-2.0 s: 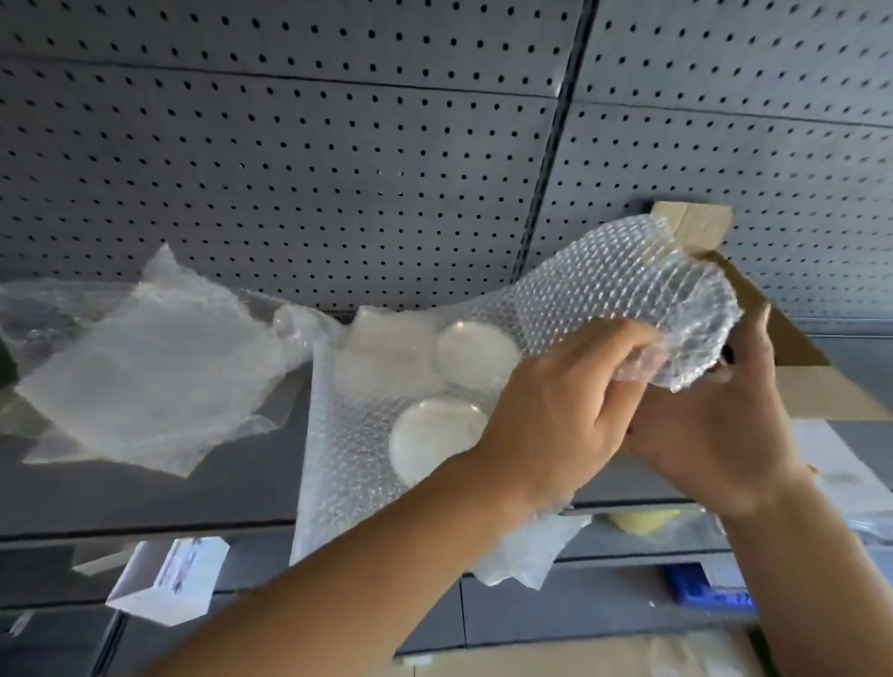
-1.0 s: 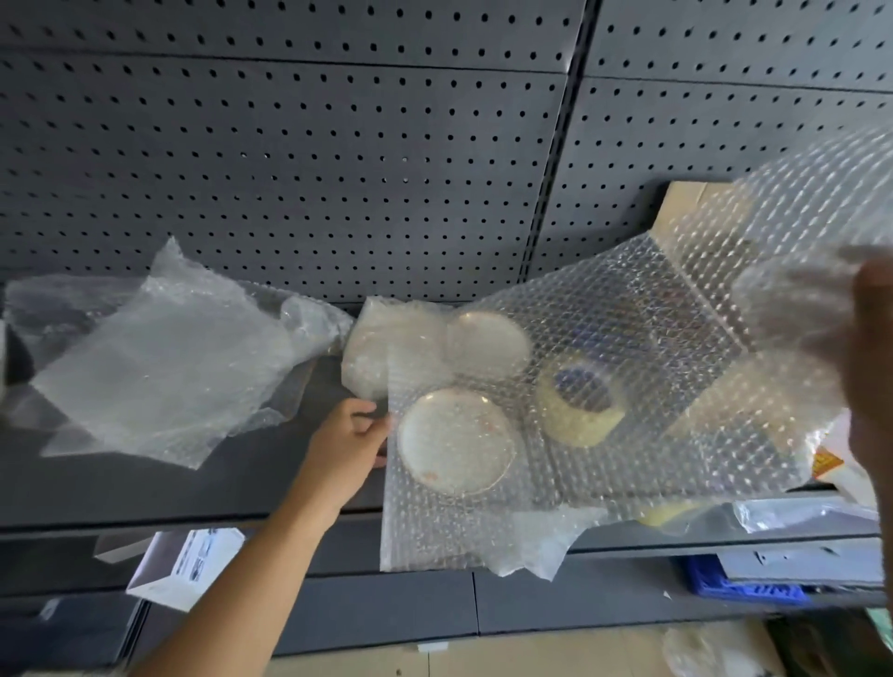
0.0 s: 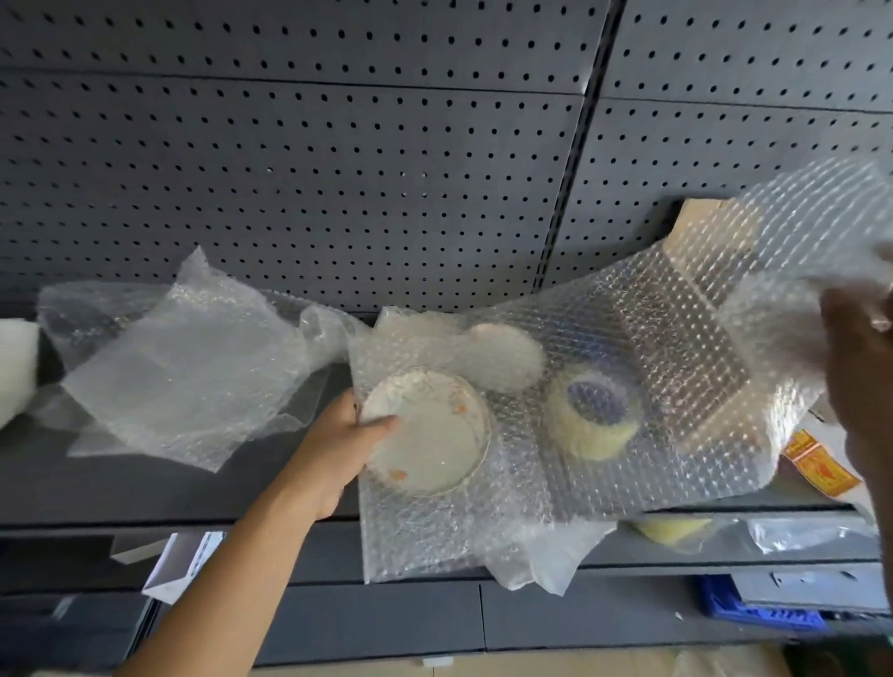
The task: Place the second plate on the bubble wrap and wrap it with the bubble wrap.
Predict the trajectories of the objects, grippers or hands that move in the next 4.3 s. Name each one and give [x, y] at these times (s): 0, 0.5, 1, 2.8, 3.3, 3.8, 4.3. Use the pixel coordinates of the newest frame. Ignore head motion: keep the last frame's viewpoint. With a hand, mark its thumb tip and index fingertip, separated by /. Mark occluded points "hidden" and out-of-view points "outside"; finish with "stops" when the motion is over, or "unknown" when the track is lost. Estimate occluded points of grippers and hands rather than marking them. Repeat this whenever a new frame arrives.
clear bubble wrap sheet: hidden [348, 346] [344, 338] [304, 395] [436, 442] [436, 439] [416, 425]
small white floral plate: [366, 386] [287, 337] [329, 305] [439, 384] [412, 428] [415, 427] [412, 415]

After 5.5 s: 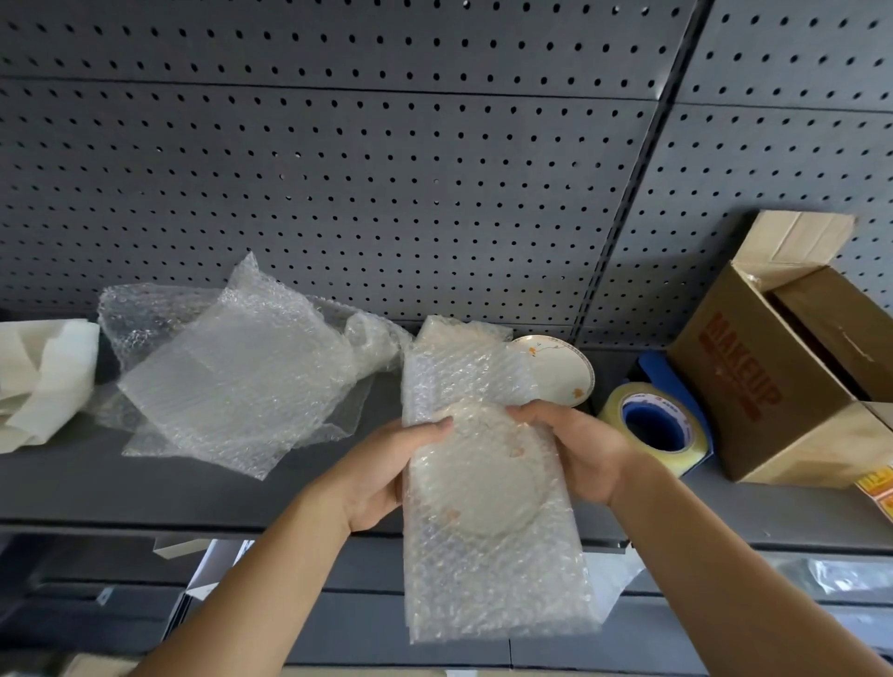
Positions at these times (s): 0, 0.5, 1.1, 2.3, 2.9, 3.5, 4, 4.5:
clear bubble wrap sheet: [488, 496] [481, 508] [495, 505] [464, 408] [481, 453] [487, 459] [492, 446] [500, 459]
small white floral plate: [481, 469] [475, 478] [479, 476] [438, 407] [474, 466] [484, 472] [488, 467] [493, 473]
left hand: [456, 426]/[472, 425] [451, 445]/[458, 405] [459, 410]/[469, 390] [400, 399]/[400, 395] [444, 448]/[420, 456] [458, 454]/[442, 400] [519, 476]/[471, 409] [549, 503]/[469, 414]
right hand: [506, 413]/[492, 418] [499, 433]/[481, 405] [491, 423]/[469, 415] [537, 438]/[500, 432] [525, 469]/[522, 397] [513, 498]/[527, 426] [512, 481]/[501, 441] [552, 488]/[514, 465]

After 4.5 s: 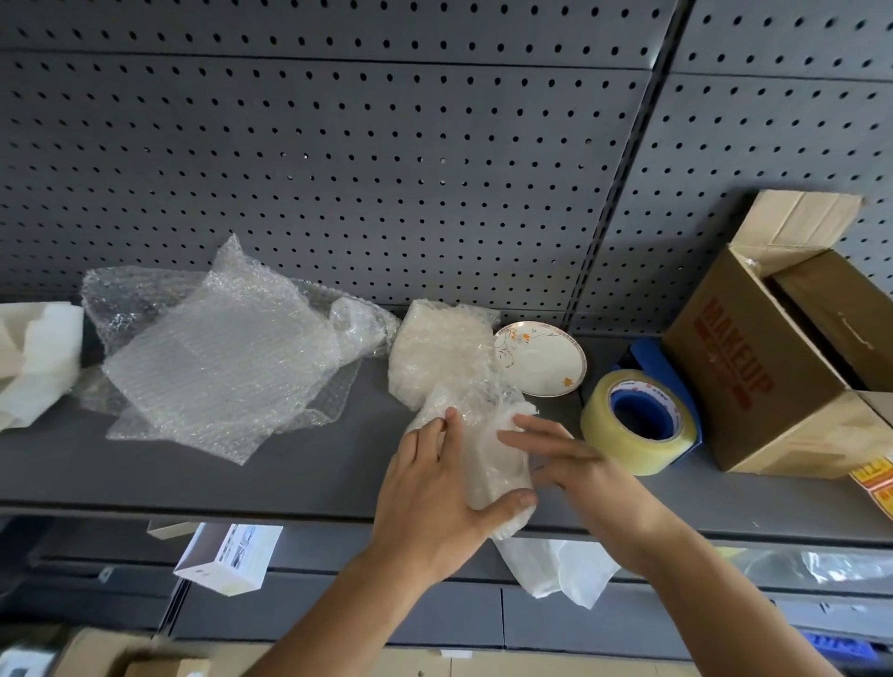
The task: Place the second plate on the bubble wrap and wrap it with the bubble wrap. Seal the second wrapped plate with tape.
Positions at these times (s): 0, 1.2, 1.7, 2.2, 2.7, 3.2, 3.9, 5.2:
clear bubble wrap sheet: [481, 447] [485, 438] [485, 444] [489, 447] [468, 461] [479, 472] [485, 477] [464, 490]
blue tape dispenser with tape roll: [643, 413] [643, 413] [632, 412] [635, 418] [500, 397] [444, 406] [436, 428] [445, 439]
left hand: [529, 492]/[453, 401] [489, 483]/[455, 420] [488, 487]/[455, 422] [493, 486]/[461, 420] [494, 489]/[457, 432] [492, 489]/[458, 446] [493, 489]/[457, 448] [464, 477]/[392, 427]
right hand: [534, 477]/[496, 453] [699, 445]/[706, 406] [650, 417]/[673, 400] [658, 411]/[668, 369] [524, 367]/[479, 317] [434, 372]/[383, 363] [420, 394]/[390, 392] [432, 407]/[398, 386]

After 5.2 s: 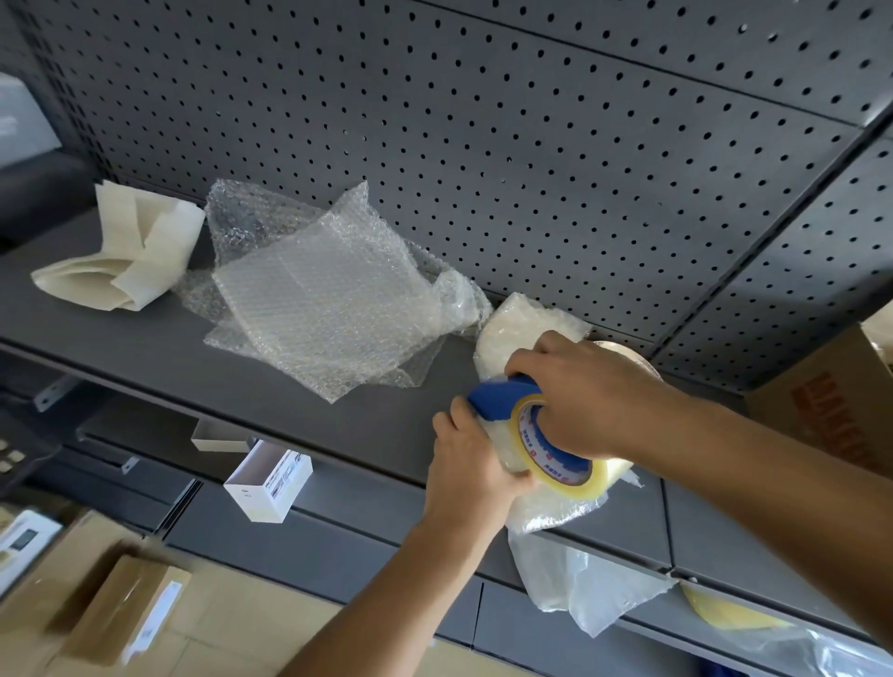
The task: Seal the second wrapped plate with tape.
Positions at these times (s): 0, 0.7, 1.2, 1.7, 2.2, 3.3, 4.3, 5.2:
clear bubble wrap sheet: [537, 489] [537, 495] [531, 489] [534, 480] [524, 469] [534, 453] [542, 449] [540, 445]
blue tape dispenser with tape roll: [551, 436] [558, 450] [558, 437] [566, 425] [557, 415] [564, 393] [567, 386] [575, 385]
left hand: [539, 476]/[476, 408] [528, 486]/[535, 464] [515, 445]/[538, 439] [503, 435]/[512, 430] [488, 430]/[507, 416] [505, 408]/[506, 402] [491, 400]/[496, 395] [490, 404]/[496, 392]
right hand: [542, 401]/[506, 371] [576, 446]/[542, 416] [579, 434]/[536, 386] [544, 403]/[519, 372] [521, 378]/[497, 360] [522, 360]/[494, 342] [518, 356]/[494, 346] [508, 368]/[483, 367]

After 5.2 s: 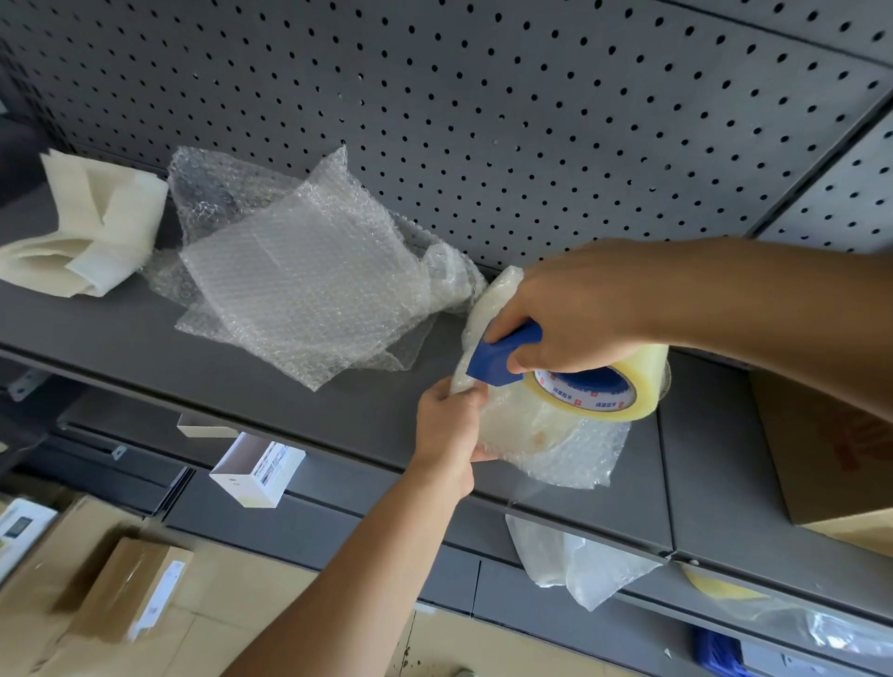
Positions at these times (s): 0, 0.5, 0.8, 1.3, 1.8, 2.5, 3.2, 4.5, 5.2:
clear bubble wrap sheet: [537, 430] [514, 407] [505, 398] [509, 399] [507, 400] [511, 399] [507, 399] [483, 404] [471, 381]
small white floral plate: [523, 408] [506, 393] [501, 388] [509, 395] [507, 397] [508, 396] [504, 396] hidden hidden
blue tape dispenser with tape roll: [575, 370] [598, 387] [618, 394] [633, 391] [624, 387] [619, 383] [630, 389] [660, 405] [645, 403]
left hand: [485, 388]/[491, 375] [469, 379]/[477, 372] [466, 376]/[473, 367] [478, 376]/[504, 366] [464, 320]/[478, 357] [496, 344]/[460, 363] [478, 349]/[461, 367] [600, 526]/[590, 440] [518, 423]/[506, 416]
right hand: [502, 353]/[475, 352] [527, 364]/[516, 353] [545, 375]/[504, 347] [560, 378]/[518, 357] [564, 392]/[526, 375] [561, 383]/[521, 362] [574, 390]/[525, 358] [576, 387]/[538, 369] [588, 378]/[545, 350]

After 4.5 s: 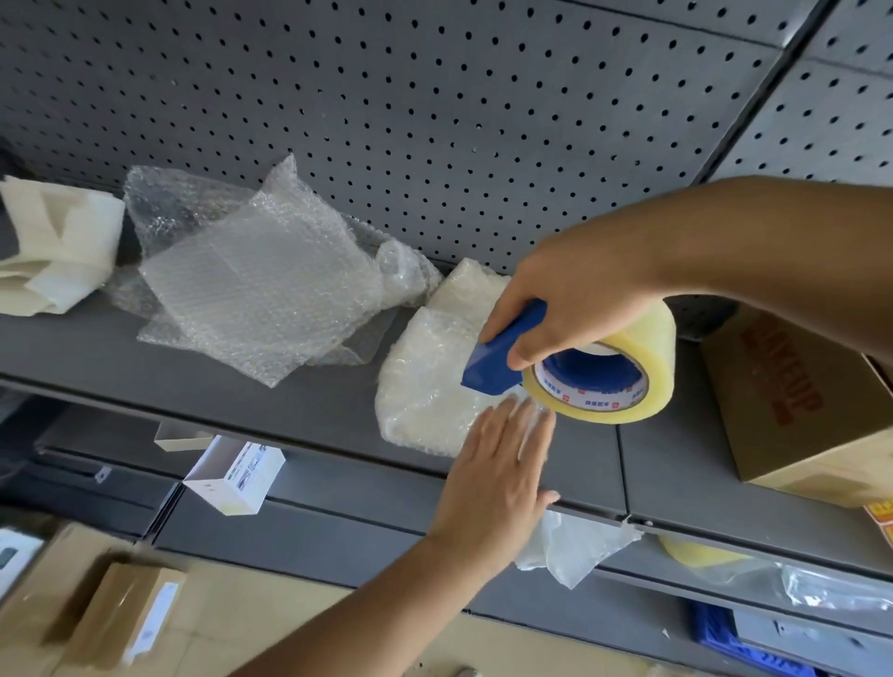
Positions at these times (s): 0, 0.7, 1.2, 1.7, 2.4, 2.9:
clear bubble wrap sheet: [440, 388] [422, 365] [407, 348] [425, 336] [419, 343] [418, 372]
blue tape dispenser with tape roll: [579, 366] [566, 365] [546, 410] [529, 428] [510, 428] [535, 404]
left hand: [555, 495]/[540, 413] [469, 402]/[457, 396] [436, 405]/[424, 404] [438, 392]/[399, 365] [429, 377]/[396, 320] [419, 358]/[415, 347]
right hand: [501, 355]/[471, 344] [511, 346]/[475, 325] [500, 383]/[471, 325] [490, 405]/[469, 350] [475, 414]/[459, 357] [519, 419]/[480, 356]

